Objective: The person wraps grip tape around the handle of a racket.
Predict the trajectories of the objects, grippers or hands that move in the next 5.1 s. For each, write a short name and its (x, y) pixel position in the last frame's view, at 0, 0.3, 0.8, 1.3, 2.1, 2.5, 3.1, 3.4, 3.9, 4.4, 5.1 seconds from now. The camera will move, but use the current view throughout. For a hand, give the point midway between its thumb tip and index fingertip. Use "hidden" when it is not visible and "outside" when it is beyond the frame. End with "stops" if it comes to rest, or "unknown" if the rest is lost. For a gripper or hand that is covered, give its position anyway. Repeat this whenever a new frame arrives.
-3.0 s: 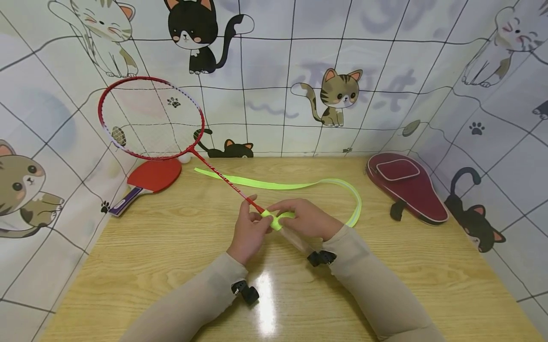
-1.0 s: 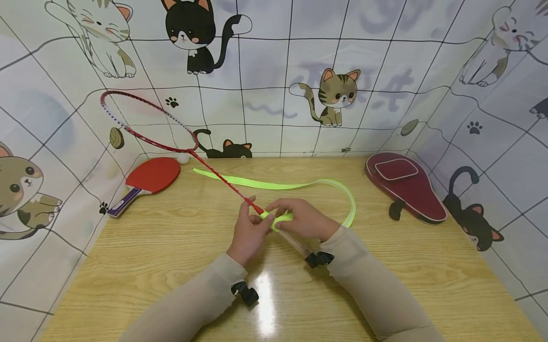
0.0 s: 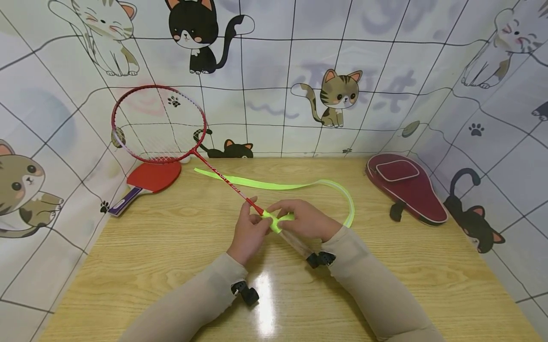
neon yellow grip tape: (342, 188) (343, 190) (343, 192) (344, 194) (343, 197) (344, 200) (344, 203) (344, 204) (342, 206) stops

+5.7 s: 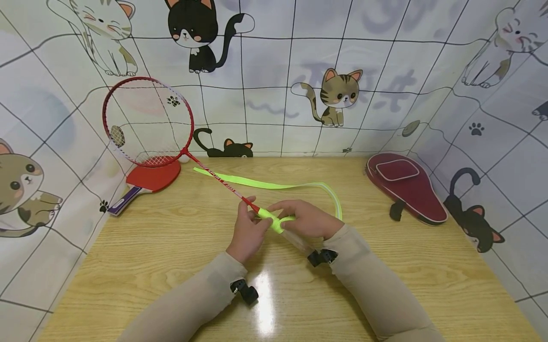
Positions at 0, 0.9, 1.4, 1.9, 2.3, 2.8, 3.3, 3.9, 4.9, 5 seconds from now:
neon yellow grip tape: (339, 211) (337, 211) (335, 211) (334, 211) (332, 211) (332, 210) (330, 209) stops

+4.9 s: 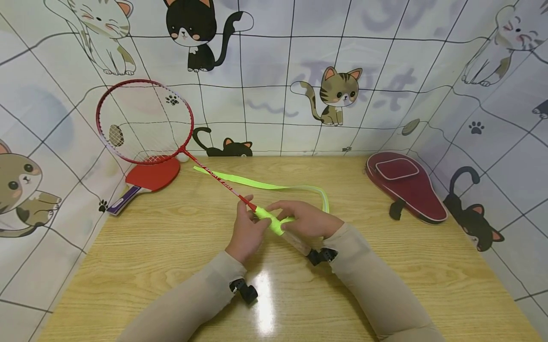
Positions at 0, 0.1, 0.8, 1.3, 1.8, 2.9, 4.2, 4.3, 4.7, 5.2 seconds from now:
neon yellow grip tape: (326, 208) (326, 208) (325, 208) (324, 208) (323, 207) (319, 205) (314, 204) stops

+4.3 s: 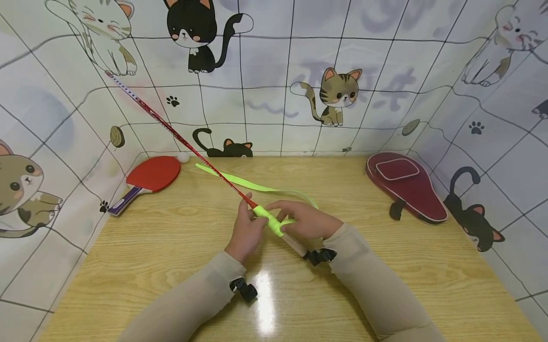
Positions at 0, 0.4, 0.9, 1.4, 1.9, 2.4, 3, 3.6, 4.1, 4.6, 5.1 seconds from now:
neon yellow grip tape: (314, 204) (314, 203) (315, 204) (316, 205) (315, 205) (313, 202) (307, 200) (304, 199) (302, 200) (299, 200) (297, 199)
left hand: (262, 205) (262, 205) (264, 206) (266, 207) (270, 212) (269, 215) (270, 213) stops

